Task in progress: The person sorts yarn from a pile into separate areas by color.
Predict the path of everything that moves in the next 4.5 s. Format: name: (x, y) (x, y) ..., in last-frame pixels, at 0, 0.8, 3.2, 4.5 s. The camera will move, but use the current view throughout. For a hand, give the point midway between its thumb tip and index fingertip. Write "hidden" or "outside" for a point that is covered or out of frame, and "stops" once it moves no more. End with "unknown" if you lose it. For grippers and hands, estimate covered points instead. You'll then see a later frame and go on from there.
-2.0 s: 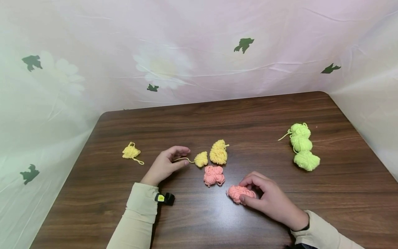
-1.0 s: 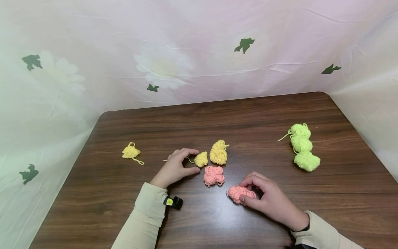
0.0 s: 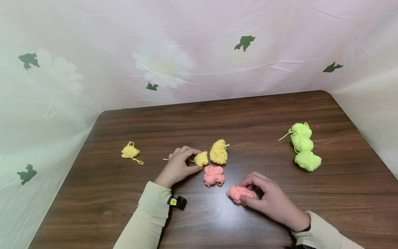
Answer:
small yellow yarn ball: (201, 159) (197, 156) (160, 143) (135, 141)
left hand: (204, 162) (202, 160) (163, 146) (137, 143)

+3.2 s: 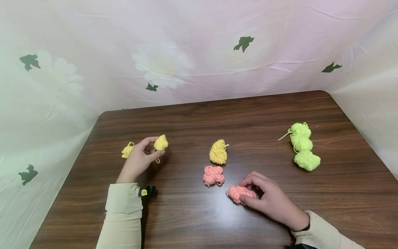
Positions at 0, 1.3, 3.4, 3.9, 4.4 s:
small yellow yarn ball: (160, 143) (135, 141) (115, 154) (116, 155) (116, 157)
left hand: (163, 146) (137, 143) (116, 157) (116, 158) (116, 160)

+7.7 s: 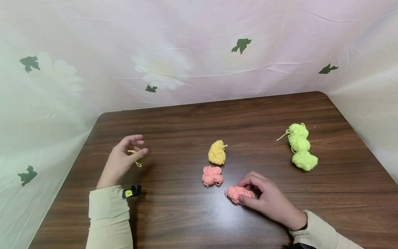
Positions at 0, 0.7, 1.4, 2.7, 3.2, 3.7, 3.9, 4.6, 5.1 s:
left hand: (146, 144) (159, 145) (175, 148) (195, 158) (201, 160) (205, 159) (207, 158) (212, 155) (220, 153)

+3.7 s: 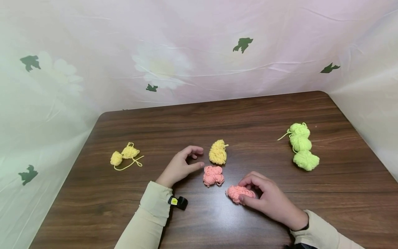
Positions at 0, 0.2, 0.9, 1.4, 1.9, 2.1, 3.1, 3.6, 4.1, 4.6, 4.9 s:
large yellow yarn bundle: (218, 153) (218, 153) (218, 153) (218, 152) (218, 152) (217, 153) (210, 150) (205, 148) (197, 150) (192, 150) (187, 151)
left hand: (206, 159) (207, 158) (213, 155) (221, 153) (223, 153) (222, 155) (212, 150) (207, 148) (200, 149) (194, 150) (189, 150)

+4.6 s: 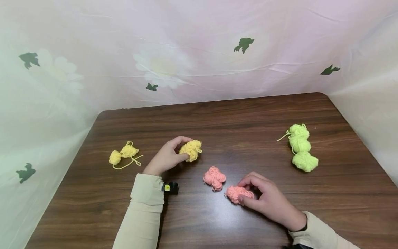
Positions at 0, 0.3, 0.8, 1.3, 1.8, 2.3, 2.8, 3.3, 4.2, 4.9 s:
large yellow yarn bundle: (191, 150) (186, 151) (177, 151) (159, 154) (146, 155) (132, 158) (124, 161) (121, 161) (119, 164) (119, 164)
left hand: (193, 150) (188, 150) (179, 150) (158, 154) (145, 156) (131, 157) (122, 161) (121, 161) (149, 162) (175, 170)

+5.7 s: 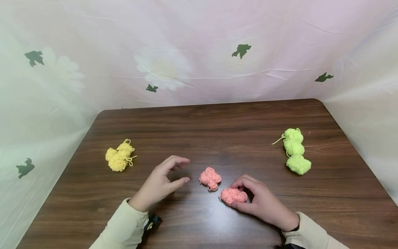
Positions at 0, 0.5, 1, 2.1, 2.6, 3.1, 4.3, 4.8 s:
oblong pink yarn bundle: (234, 196) (234, 196) (233, 196) (238, 180) (232, 164) (226, 156) (216, 148) (214, 148)
left hand: (191, 172) (203, 171) (214, 177) (214, 184) (214, 185) (214, 184) (212, 182) (210, 174)
right hand: (235, 200) (235, 200) (235, 200) (242, 182) (237, 166) (232, 156) (221, 148) (222, 145)

